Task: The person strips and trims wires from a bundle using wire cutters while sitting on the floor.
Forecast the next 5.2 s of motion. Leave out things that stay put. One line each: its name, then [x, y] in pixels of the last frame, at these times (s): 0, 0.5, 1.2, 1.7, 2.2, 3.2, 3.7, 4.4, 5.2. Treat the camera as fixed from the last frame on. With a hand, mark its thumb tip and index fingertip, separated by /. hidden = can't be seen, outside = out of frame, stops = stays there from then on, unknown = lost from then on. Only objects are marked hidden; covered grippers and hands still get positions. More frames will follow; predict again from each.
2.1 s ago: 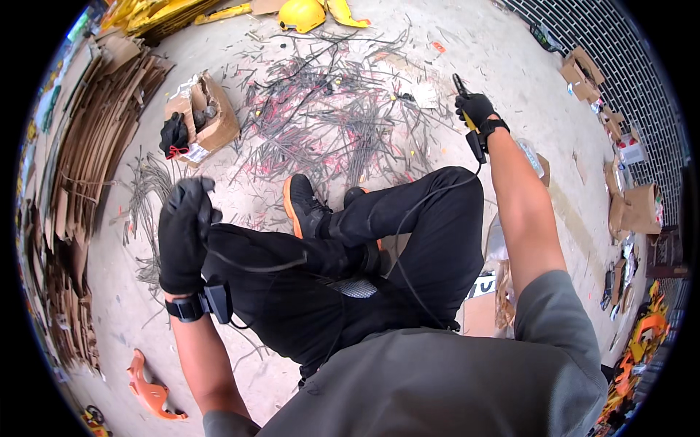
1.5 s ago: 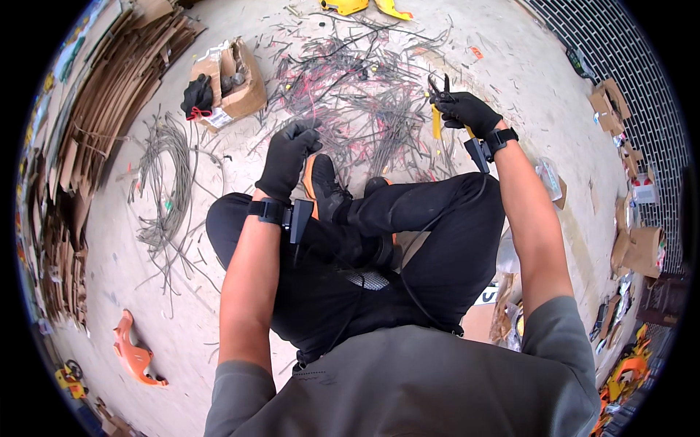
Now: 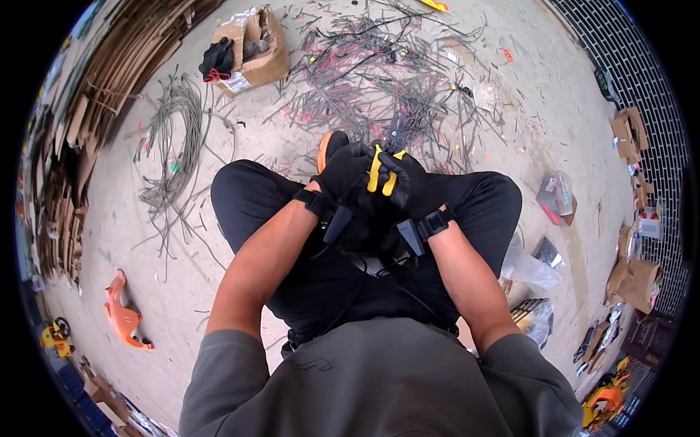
yellow-handled wire cutters: [388, 158] [396, 163] [386, 165] [383, 169] stops
short gray wire: hidden [365, 149] [359, 143] [335, 147] [353, 138] [361, 143] stops
left hand: [375, 162]/[376, 159] [362, 152]/[368, 144] [357, 143]/[365, 138] [340, 126]/[348, 119] [354, 138]/[360, 134] [359, 145]/[360, 153] stops
right hand: [386, 156]/[379, 151] [396, 183]/[381, 168] [380, 202]/[372, 176] [380, 198]/[371, 177] [380, 190]/[374, 181] stops

